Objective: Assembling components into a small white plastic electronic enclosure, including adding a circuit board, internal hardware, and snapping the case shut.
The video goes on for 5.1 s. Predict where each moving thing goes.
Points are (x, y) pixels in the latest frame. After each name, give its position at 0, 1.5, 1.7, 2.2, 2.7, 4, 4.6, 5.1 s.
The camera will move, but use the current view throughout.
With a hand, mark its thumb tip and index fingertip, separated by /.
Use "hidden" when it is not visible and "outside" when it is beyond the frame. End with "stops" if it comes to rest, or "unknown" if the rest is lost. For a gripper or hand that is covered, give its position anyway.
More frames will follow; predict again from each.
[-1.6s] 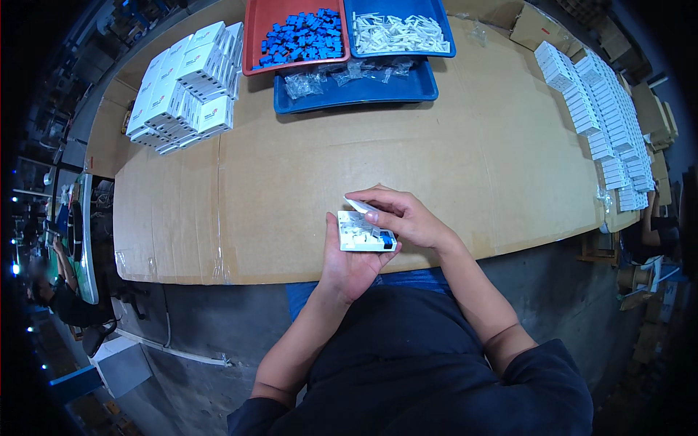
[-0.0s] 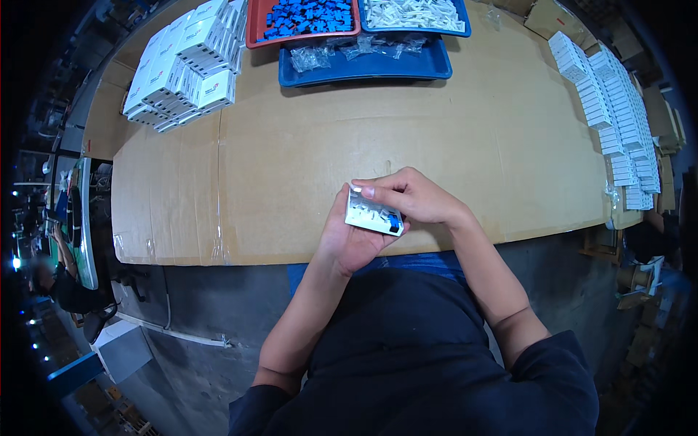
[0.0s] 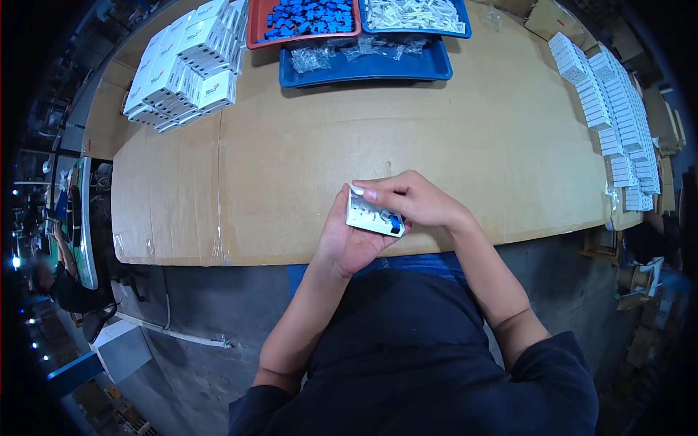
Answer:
white plastic enclosure base with components: (374, 217) (370, 234) (368, 230) (376, 211) (377, 212) (378, 217) (377, 219) (371, 227)
white plastic enclosure lid with logo: (360, 191) (384, 229) (381, 224) (416, 162) (396, 180) (365, 196) (363, 197) (382, 222)
right hand: (368, 199)/(356, 191) (389, 270)/(367, 211) (386, 265)/(365, 206) (445, 159)/(397, 134) (404, 171)/(374, 155) (370, 198)/(357, 191) (367, 200)/(356, 197) (381, 234)/(364, 200)

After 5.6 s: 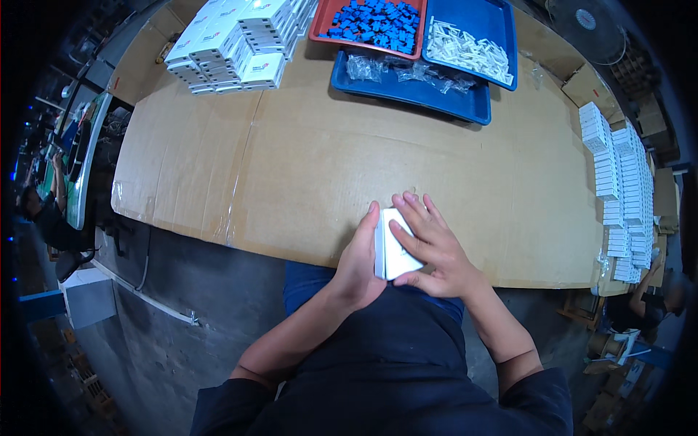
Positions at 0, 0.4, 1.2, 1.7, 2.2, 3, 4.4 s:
white plastic enclosure base with components: (381, 247) (420, 233) (397, 225) (403, 230) (401, 206) (413, 245) (402, 237)
white plastic enclosure lid with logo: (400, 246) (425, 253) (407, 239) (404, 236) (399, 220) (413, 254) (395, 269)
left hand: (371, 204)/(412, 202) (424, 249)/(433, 205) (410, 250)/(415, 206) (409, 248)/(412, 214) (381, 224)/(379, 198) (409, 264)/(413, 231) (391, 247)/(394, 232)
right hand: (394, 288)/(385, 226) (448, 240)/(441, 201) (419, 250)/(416, 208) (415, 247)/(421, 218) (414, 234)/(423, 199) (415, 263)/(423, 232) (415, 269)/(411, 260)

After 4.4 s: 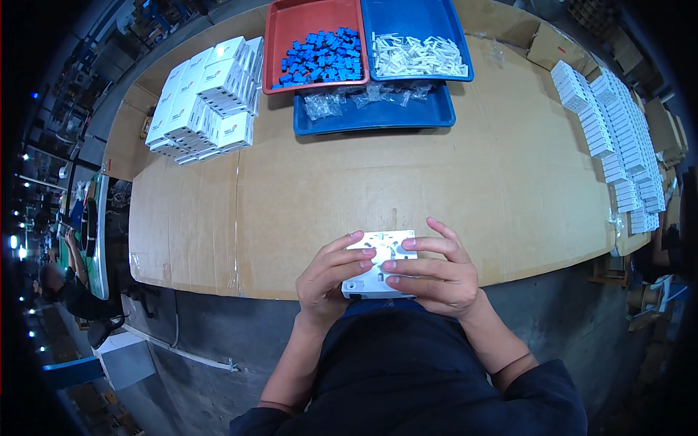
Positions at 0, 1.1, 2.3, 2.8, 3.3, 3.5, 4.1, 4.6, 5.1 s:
white plastic enclosure base with components: (378, 264) (384, 262) (489, 220) (500, 231) (488, 237) (486, 236) (481, 238) stops
white plastic enclosure lid with logo: (378, 294) (390, 287) (501, 223) (509, 234) (497, 240) (494, 239) (485, 239) stops
left hand: (373, 274)/(370, 261) (372, 281)/(370, 246) (403, 278)/(398, 263) (407, 274)/(410, 263) (445, 287)/(458, 273) (439, 282)/(449, 265) (433, 267)/(436, 256) (425, 264)/(429, 255) (425, 266)/(431, 255)
right hand: (398, 290)/(389, 285) (401, 285)/(397, 272) (533, 203)/(472, 194) (540, 212)/(487, 212) (534, 218)/(461, 219) (532, 218)/(455, 217) (532, 221)/(441, 215) (529, 220)/(436, 214) (527, 219)/(437, 211)

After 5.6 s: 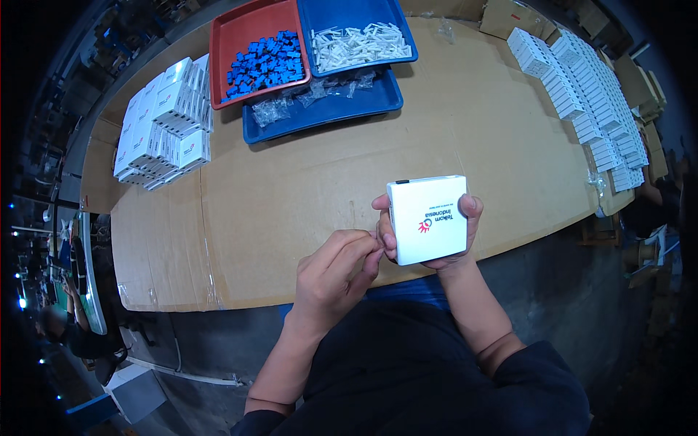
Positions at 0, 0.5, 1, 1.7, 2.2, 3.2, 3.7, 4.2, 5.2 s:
white plastic enclosure base with components: (426, 218) (420, 211) (445, 212) (433, 218) (422, 220) (412, 224) (411, 224) (422, 213) (424, 203)
white plastic enclosure lid with logo: (430, 220) (421, 213) (455, 213) (442, 219) (427, 222) (415, 226) (414, 226) (430, 212) (425, 209)
left hand: (378, 253)/(376, 242) (381, 264)/(380, 257) (378, 280)/(369, 285) (385, 283)/(403, 265) (375, 260)/(376, 251) (371, 259)/(371, 250) (371, 261)/(369, 252) (380, 281)/(375, 282) (365, 272)/(361, 269)
right hand: (476, 194)/(378, 198) (462, 191)/(370, 193) (486, 182)/(413, 195) (487, 192)/(388, 203) (478, 193)/(374, 205) (464, 200)/(365, 207) (462, 201)/(363, 209) (479, 182)/(382, 192) (443, 172)/(379, 184)

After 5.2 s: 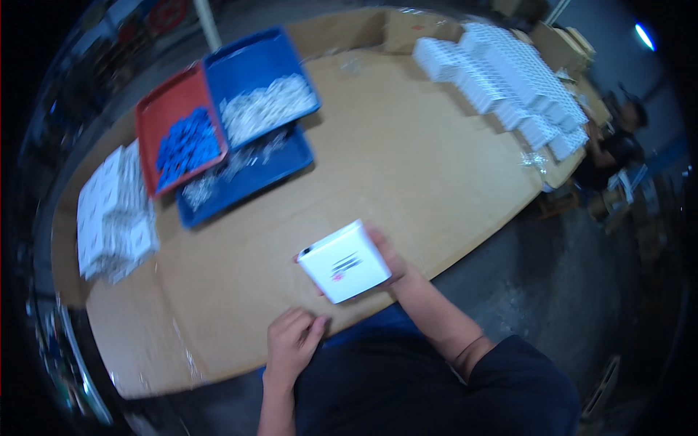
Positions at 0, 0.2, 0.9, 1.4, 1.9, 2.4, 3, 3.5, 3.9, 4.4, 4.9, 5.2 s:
white plastic enclosure base with components: (342, 259) (402, 225) (516, 90) (500, 59) (495, 58) (497, 46) hidden hidden hidden hidden hidden hidden
white plastic enclosure lid with logo: (346, 264) (399, 231) (516, 94) (499, 61) (494, 60) (496, 47) hidden hidden hidden hidden hidden hidden
white plastic enclosure case with logo: hidden hidden hidden hidden hidden hidden hidden hidden (139, 144) (139, 144) (137, 160) (126, 157)
left hand: (324, 322)/(319, 320) (330, 310)/(327, 310) (381, 291)/(378, 284) (390, 296)/(385, 271) (390, 299)/(383, 272) (389, 280)/(384, 272) (293, 281)/(289, 275) (208, 294)/(197, 286) (220, 302)/(205, 290) (228, 316)/(213, 298) (229, 314)/(213, 296) (230, 309)/(215, 293)
right hand: (368, 215)/(314, 240) (386, 228)/(369, 214) (501, 88)/(521, 93) (489, 53)/(513, 62) (485, 60)/(497, 58) (456, 82)/(457, 54) (397, 208)/(393, 195) (261, 213)/(260, 202) (150, 132)/(153, 127) (125, 136)/(126, 135) (127, 171)/(134, 157) (126, 166)/(132, 152)

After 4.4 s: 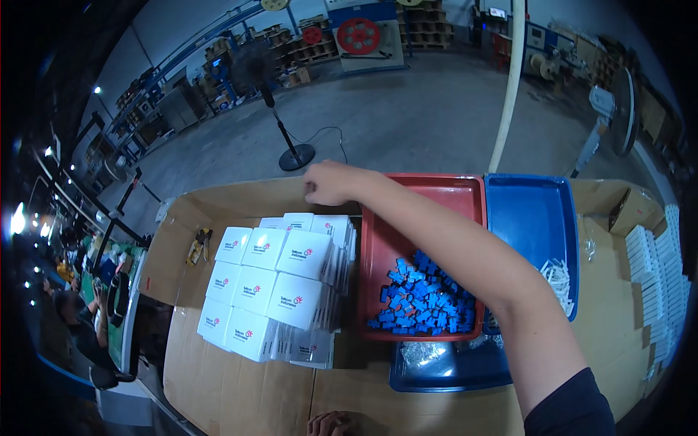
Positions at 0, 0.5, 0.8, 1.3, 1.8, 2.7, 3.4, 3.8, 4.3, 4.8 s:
white plastic enclosure case with logo: (330, 222) (311, 225) (297, 215) (290, 231) (463, 430) outside outside outside outside outside
left hand: outside/(346, 421) outside/(350, 422) outside/(351, 418) (362, 432)/(350, 413) (360, 432)/(345, 419) outside outside outside outside outside
right hand: (310, 199)/(310, 194) (293, 232)/(305, 216) (294, 227)/(305, 208) (325, 244)/(332, 212) outside/(484, 422) outside outside outside outside outside

